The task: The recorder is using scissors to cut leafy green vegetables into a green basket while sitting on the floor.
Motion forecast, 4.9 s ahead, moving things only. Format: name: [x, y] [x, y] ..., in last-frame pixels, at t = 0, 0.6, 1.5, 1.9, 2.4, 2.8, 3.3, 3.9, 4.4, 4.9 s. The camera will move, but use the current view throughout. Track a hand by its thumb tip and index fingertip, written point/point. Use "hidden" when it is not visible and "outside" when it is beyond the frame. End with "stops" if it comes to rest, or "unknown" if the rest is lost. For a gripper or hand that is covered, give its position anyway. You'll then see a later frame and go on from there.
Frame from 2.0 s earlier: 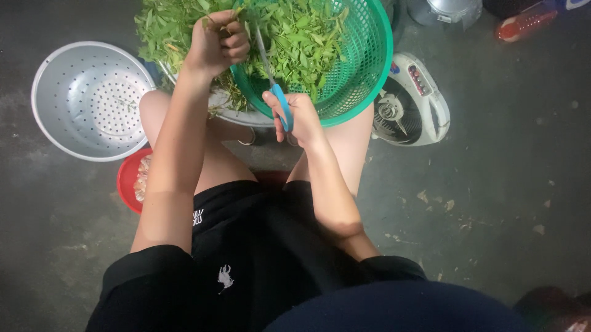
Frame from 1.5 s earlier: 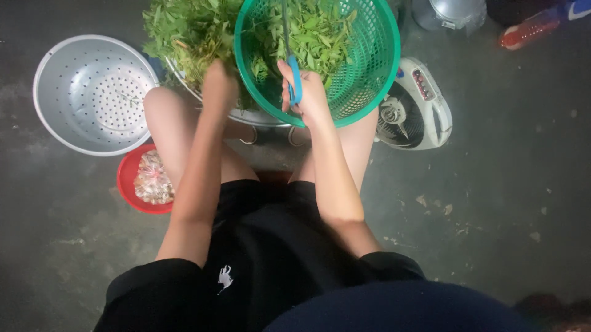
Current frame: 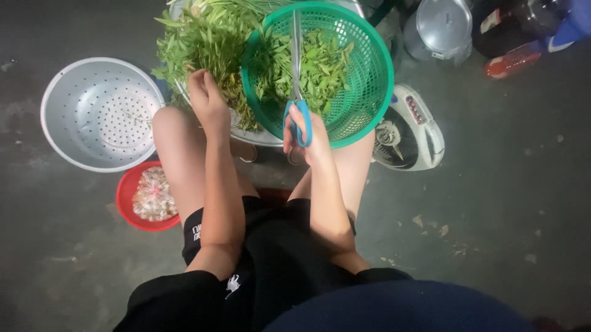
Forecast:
blue-handled scissors: [297, 90] [296, 92] [293, 103] [297, 105] [294, 104] [293, 105] [292, 106] [289, 106] [290, 105] [296, 104]
bunch of leafy greens: [214, 52] [227, 44] [272, 32] [273, 30] [278, 28] [272, 29] [270, 31] stops
left hand: [207, 72]/[208, 69] [208, 79]/[213, 73] [251, 46]/[255, 58] [251, 36]/[253, 53] [267, 37]/[264, 44] [258, 35]/[258, 45] [261, 36]/[259, 45] [261, 39]/[262, 47] [263, 39]/[262, 49] [253, 37]/[250, 52]
right hand: [296, 106]/[290, 123] [292, 110]/[288, 127] [294, 123]/[292, 139] [295, 122]/[296, 140] [292, 123]/[297, 141] [291, 124]/[298, 144] [290, 125]/[299, 145] [290, 122]/[294, 146] [289, 124]/[295, 145] [298, 118]/[296, 140]

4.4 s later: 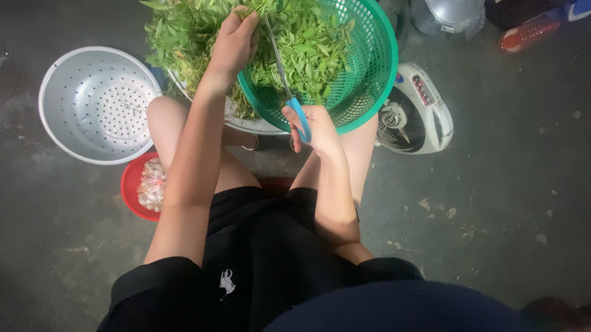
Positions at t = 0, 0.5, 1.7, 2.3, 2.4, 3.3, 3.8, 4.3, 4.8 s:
blue-handled scissors: [286, 87] [293, 85] [291, 89] [287, 90] [286, 90] [286, 89] [285, 86] [299, 76] [329, 45]
bunch of leafy greens: [263, 8] [264, 9] [260, 10] [258, 9] [258, 10] [261, 15] [260, 13] [262, 16] [275, 29]
left hand: [254, 14]/[254, 25] [244, 12]/[241, 29] [255, 19]/[252, 18] [253, 17]/[252, 17] [251, 17]/[250, 18] [256, 24]/[251, 24] [254, 22]/[249, 24] [242, 16]/[238, 21] [249, 21]/[248, 33]
right hand: [286, 107]/[294, 129] [296, 100]/[295, 124] [291, 110]/[299, 129] [286, 111]/[294, 130] [286, 111]/[295, 130] [283, 109]/[296, 129] [283, 106]/[295, 128] [298, 91]/[302, 116] [313, 53]/[305, 70]

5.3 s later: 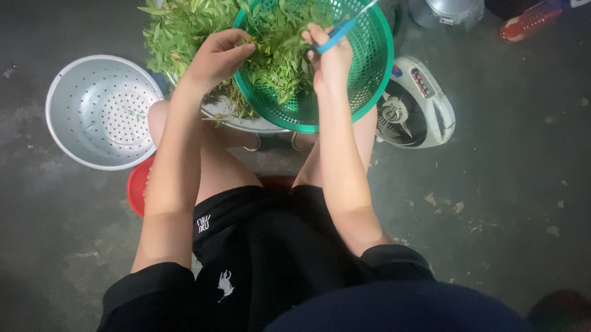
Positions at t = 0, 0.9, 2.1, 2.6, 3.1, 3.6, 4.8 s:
blue-handled scissors: [349, 23] [281, 78] [282, 87] [279, 86] [273, 85] [265, 74] [266, 83]
bunch of leafy greens: [272, 42] [252, 13] [246, 18] [245, 19] [244, 21] [243, 29] [228, 14]
left hand: [252, 47]/[252, 52] [242, 8]/[246, 11] [244, 33]/[235, 29] [245, 36]/[237, 27] [241, 37]/[243, 24] [243, 42]/[246, 39] [213, 17]/[216, 21]
right hand: [314, 27]/[323, 31] [285, 93]/[285, 113] [286, 108]/[291, 127] [283, 106]/[289, 126] [275, 106]/[285, 126] [262, 92]/[275, 114] [271, 102]/[271, 124]

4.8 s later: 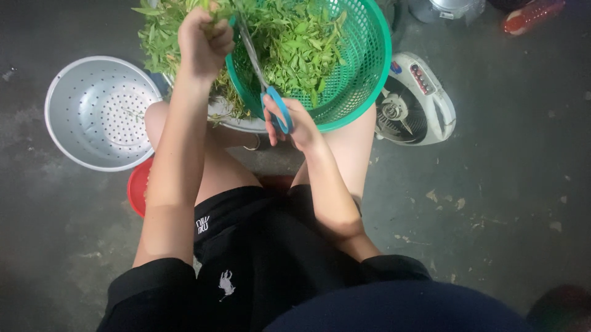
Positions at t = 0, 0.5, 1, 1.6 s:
blue-handled scissors: [261, 78] [257, 66] [256, 76] [262, 75]
left hand: [208, 13]/[211, 17] [221, 19]/[219, 28] [206, 7]/[203, 26] [217, 14]/[210, 27]
right hand: [267, 97]/[268, 120] [257, 81]/[258, 104] [258, 94]/[267, 115] [263, 96]/[274, 115]

